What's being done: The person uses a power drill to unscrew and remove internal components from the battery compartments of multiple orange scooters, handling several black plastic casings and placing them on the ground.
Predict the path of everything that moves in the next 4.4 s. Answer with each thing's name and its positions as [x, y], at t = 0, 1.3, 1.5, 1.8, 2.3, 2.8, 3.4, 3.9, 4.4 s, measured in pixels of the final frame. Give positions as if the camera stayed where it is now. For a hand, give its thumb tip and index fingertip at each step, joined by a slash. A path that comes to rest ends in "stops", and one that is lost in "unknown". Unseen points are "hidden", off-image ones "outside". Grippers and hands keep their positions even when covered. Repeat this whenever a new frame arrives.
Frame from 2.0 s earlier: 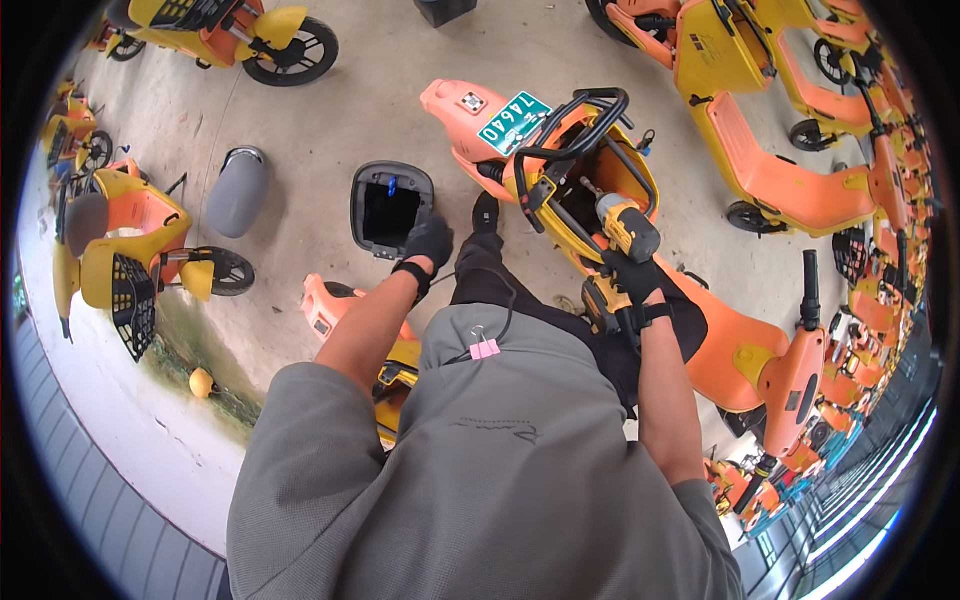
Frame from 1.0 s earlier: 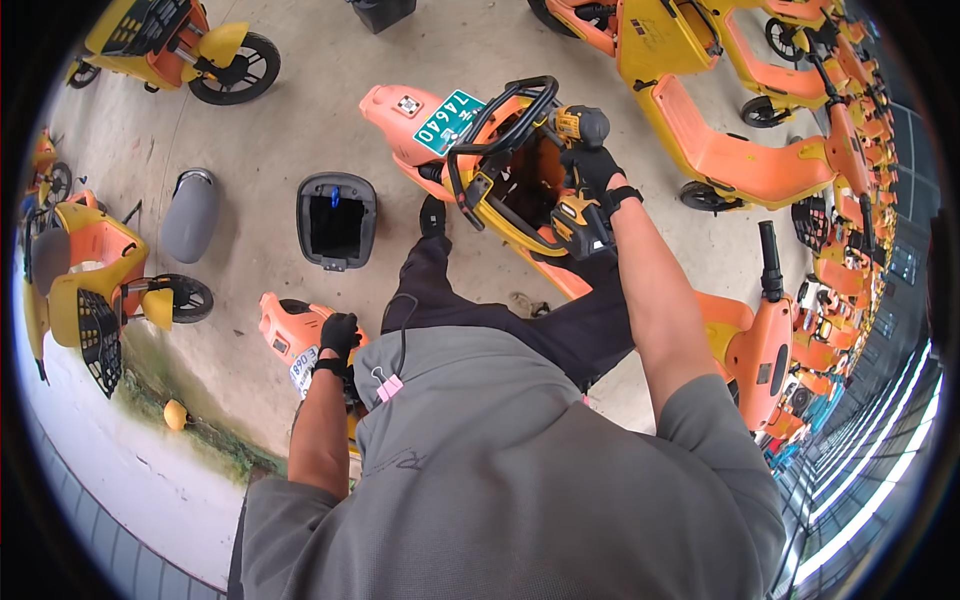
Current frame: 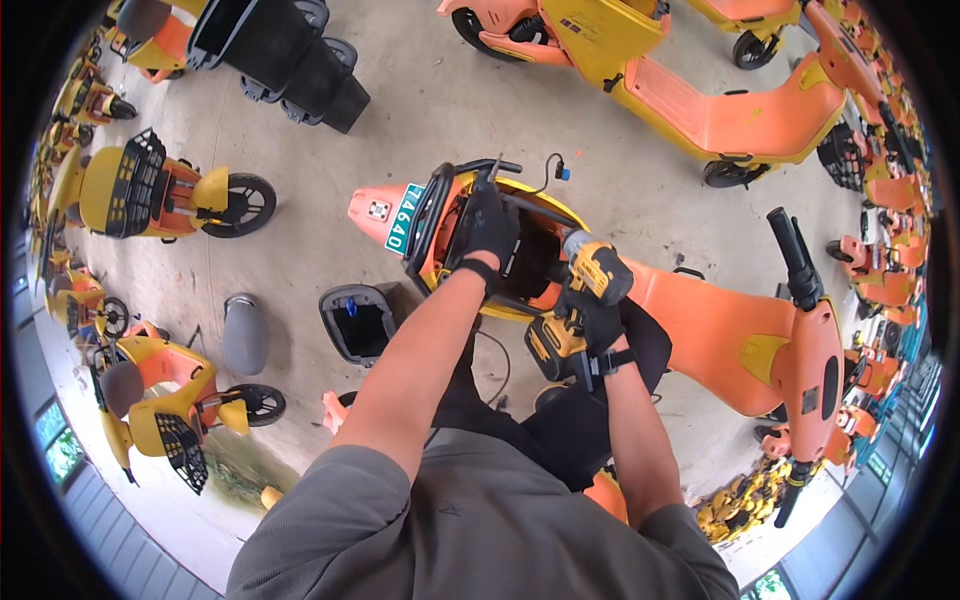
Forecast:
yellow and black cordless impact driver: [593, 285] [581, 354] [570, 370] [561, 383] [561, 383] [555, 386] [547, 390] [567, 381] [551, 408]
left hand: [512, 201]/[495, 184] [435, 277]/[455, 273] [418, 284]/[440, 286] [401, 302]/[425, 308] [379, 308]/[403, 320] [374, 316]/[398, 315] [372, 318]/[401, 326] [388, 317]/[408, 326] [394, 331]/[411, 336]
right hand: [565, 294]/[569, 281] [540, 376]/[554, 322] [532, 394]/[545, 329] [523, 402]/[529, 343] [525, 399]/[526, 343] [515, 400]/[518, 347] [510, 397]/[501, 368] [531, 375]/[535, 336] [518, 418]/[513, 367]

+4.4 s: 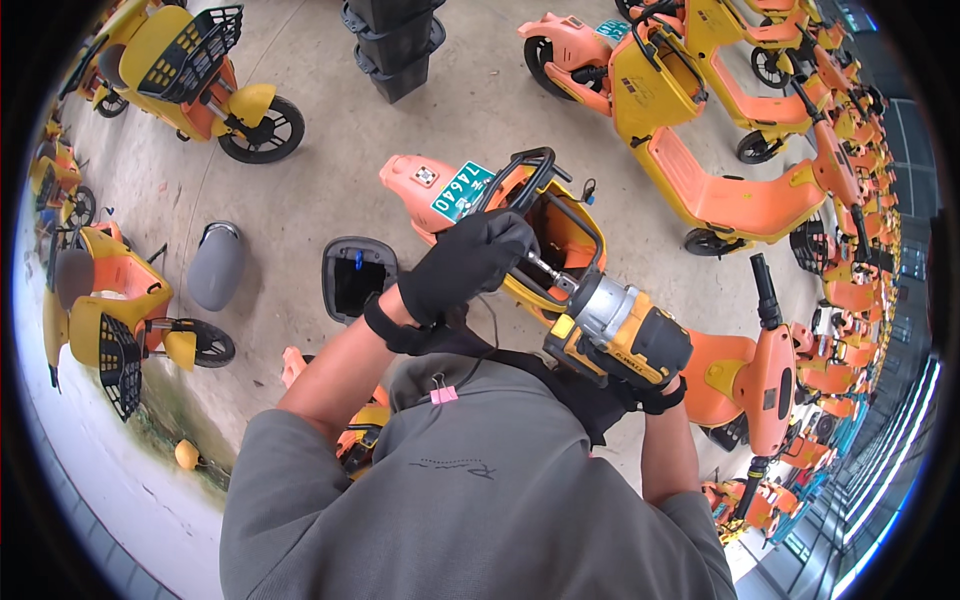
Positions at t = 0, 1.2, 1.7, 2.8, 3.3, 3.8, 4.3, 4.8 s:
yellow and black cordless impact driver: [626, 333] [635, 341] [635, 349] [620, 340] [624, 327] [594, 220] [580, 204] [582, 198]
left hand: [524, 241]/[530, 252] [534, 259]/[536, 268] [549, 311]/[574, 293] [529, 246]/[551, 256] [521, 241]/[540, 238] [365, 374]/[360, 374] [377, 392]/[382, 400] [379, 388]/[380, 391]
right hand: [602, 337]/[593, 301] [652, 330]/[621, 287] [616, 354]/[607, 292] [587, 349]/[599, 311] [594, 344]/[606, 308] [581, 238]/[581, 231] [566, 219]/[565, 216] [569, 215]/[568, 217]

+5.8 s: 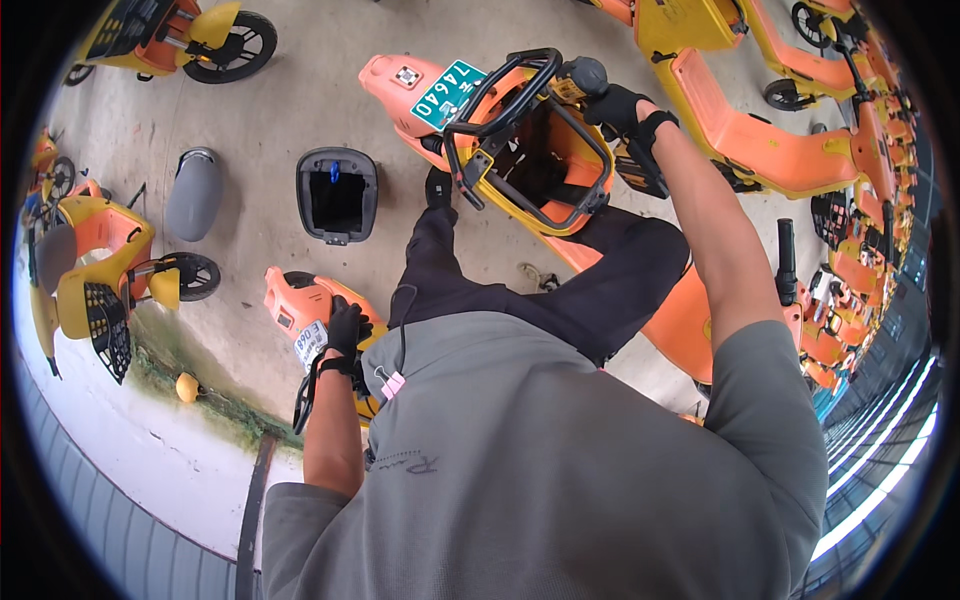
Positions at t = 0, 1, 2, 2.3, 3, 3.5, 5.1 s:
yellow and black cordless impact driver: [588, 93] [584, 98] [592, 106] [605, 125] [633, 181] [639, 177] [585, 110]
left hand: [357, 308]/[351, 308] [361, 299]/[362, 301] [354, 288]/[360, 292] [396, 247]/[393, 245] [530, 88]/[525, 83] [523, 157]/[519, 153] [356, 293]/[360, 295]
right hand: [585, 118]/[586, 117] [567, 114]/[565, 120] [572, 121]/[572, 123] [583, 138]/[580, 133] [609, 190]/[606, 173] [614, 187]/[609, 164] [568, 128]/[567, 125]

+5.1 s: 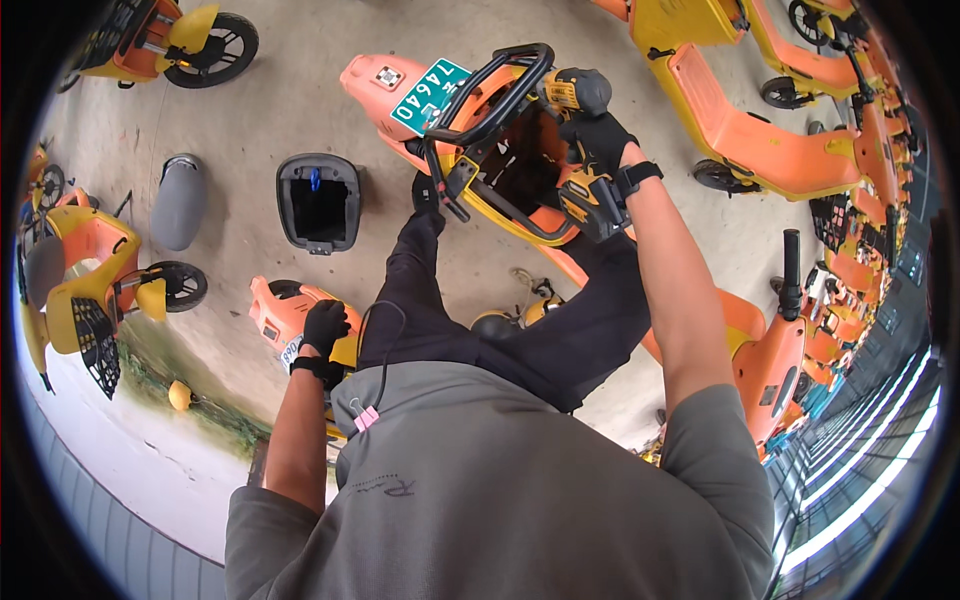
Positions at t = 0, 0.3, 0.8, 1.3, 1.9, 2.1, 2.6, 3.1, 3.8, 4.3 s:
yellow and black cordless impact driver: [579, 111] [586, 87] [600, 96] [595, 103] [613, 154] [630, 193] [633, 223] [642, 223] [665, 243] [659, 286]
left hand: [340, 305]/[344, 307] [358, 325]/[353, 317] [364, 299]/[369, 303] [367, 274]/[366, 273] [529, 124]/[519, 103] [536, 79]/[518, 71] [536, 87]/[526, 76] [375, 229]/[370, 228] [356, 231]/[355, 234] [350, 223]/[345, 228]
right hand: [561, 130]/[560, 127] [568, 115]/[571, 118] [579, 120]/[579, 119] [574, 129]/[573, 126] [586, 170]/[583, 153] [598, 206]/[597, 183] [602, 232]/[604, 221] [610, 227]/[609, 217] [624, 242]/[633, 214] [623, 279]/[638, 257]

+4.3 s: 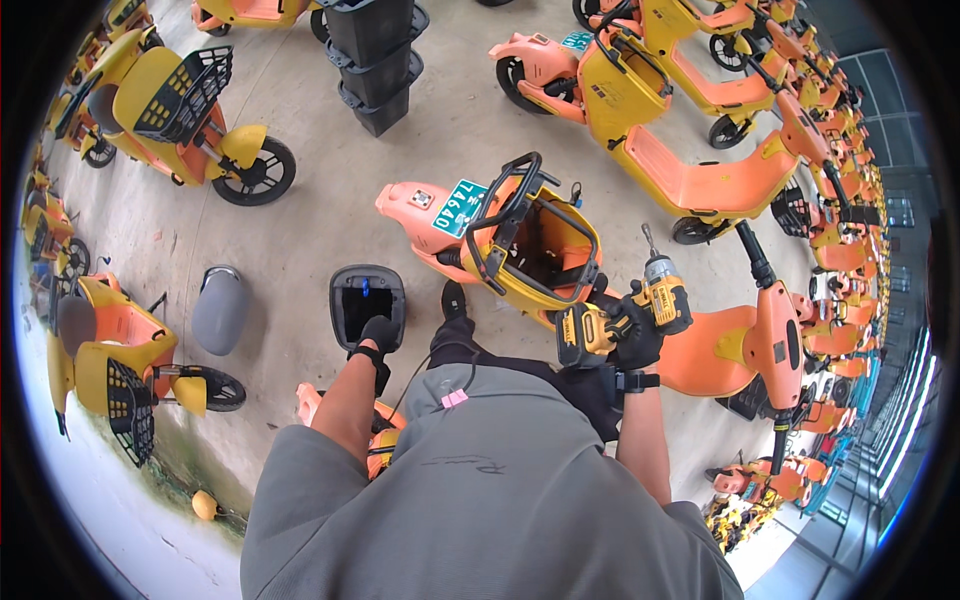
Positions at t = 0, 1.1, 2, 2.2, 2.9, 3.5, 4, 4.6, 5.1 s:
yellow and black cordless impact driver: [657, 303] [650, 300] [592, 360] [578, 364] [571, 368] [565, 368] [529, 307] [465, 204] [532, 204]
black plastic battery casing with grey rim and blue clip: [367, 307] [367, 307] [367, 307] [367, 307] [367, 307] [386, 309] [326, 323] [269, 181] [441, 22]
left hand: [396, 326]/[392, 332] [387, 340]/[382, 336] [396, 377]/[391, 379] [391, 407]/[385, 403] [348, 354]/[344, 355] [364, 311]/[364, 310] [318, 328]/[319, 325] [246, 236]/[252, 222] [378, 45]/[386, 39]
right hand: [629, 306]/[636, 288] [623, 289]/[626, 287] [575, 375]/[580, 357] [564, 381]/[569, 366] [558, 383]/[562, 369] [552, 391]/[551, 377] [513, 333]/[509, 314] [437, 224]/[448, 199] [490, 202]/[512, 194]

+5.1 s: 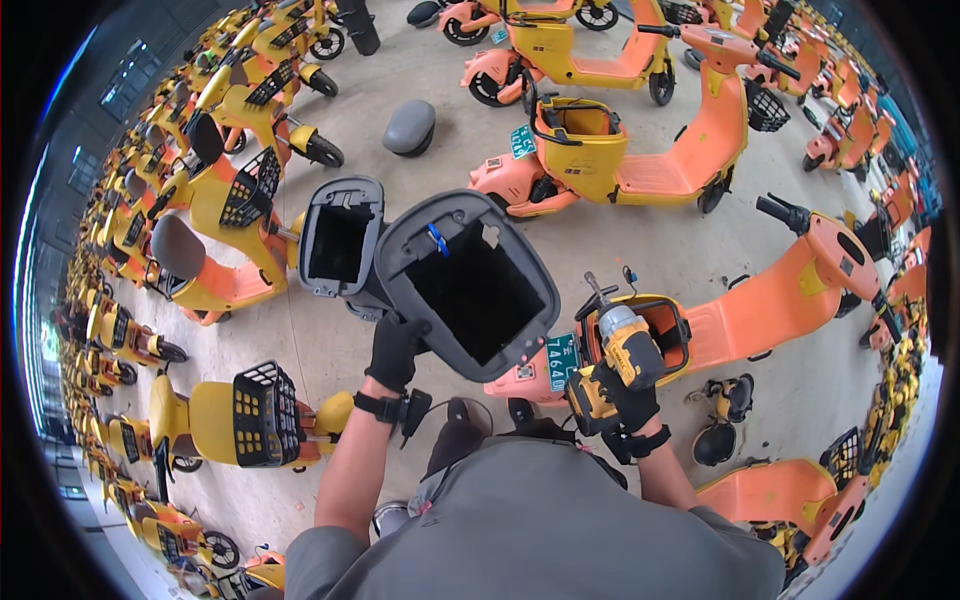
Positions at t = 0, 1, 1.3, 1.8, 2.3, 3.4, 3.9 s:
yellow and black cordless impact driver: [627, 352] [604, 399] [615, 352] [622, 281] [615, 264] [661, 187] [676, 130]
black plastic battery casing with grey rim and blue clip: [466, 285] [471, 183] [458, 165] [475, 155] [467, 135] stops
left hand: [426, 324]/[425, 311] [461, 243]/[469, 224] [444, 231]/[446, 215] [433, 251]/[431, 251] [449, 284]/[448, 285] [542, 103]/[544, 112] [523, 104]/[517, 110]
right hand: [598, 374]/[608, 356] [571, 386]/[591, 383] [584, 344]/[599, 344] [593, 284]/[605, 285] [592, 269]/[603, 271] [634, 192]/[642, 189] [665, 137]/[664, 131]

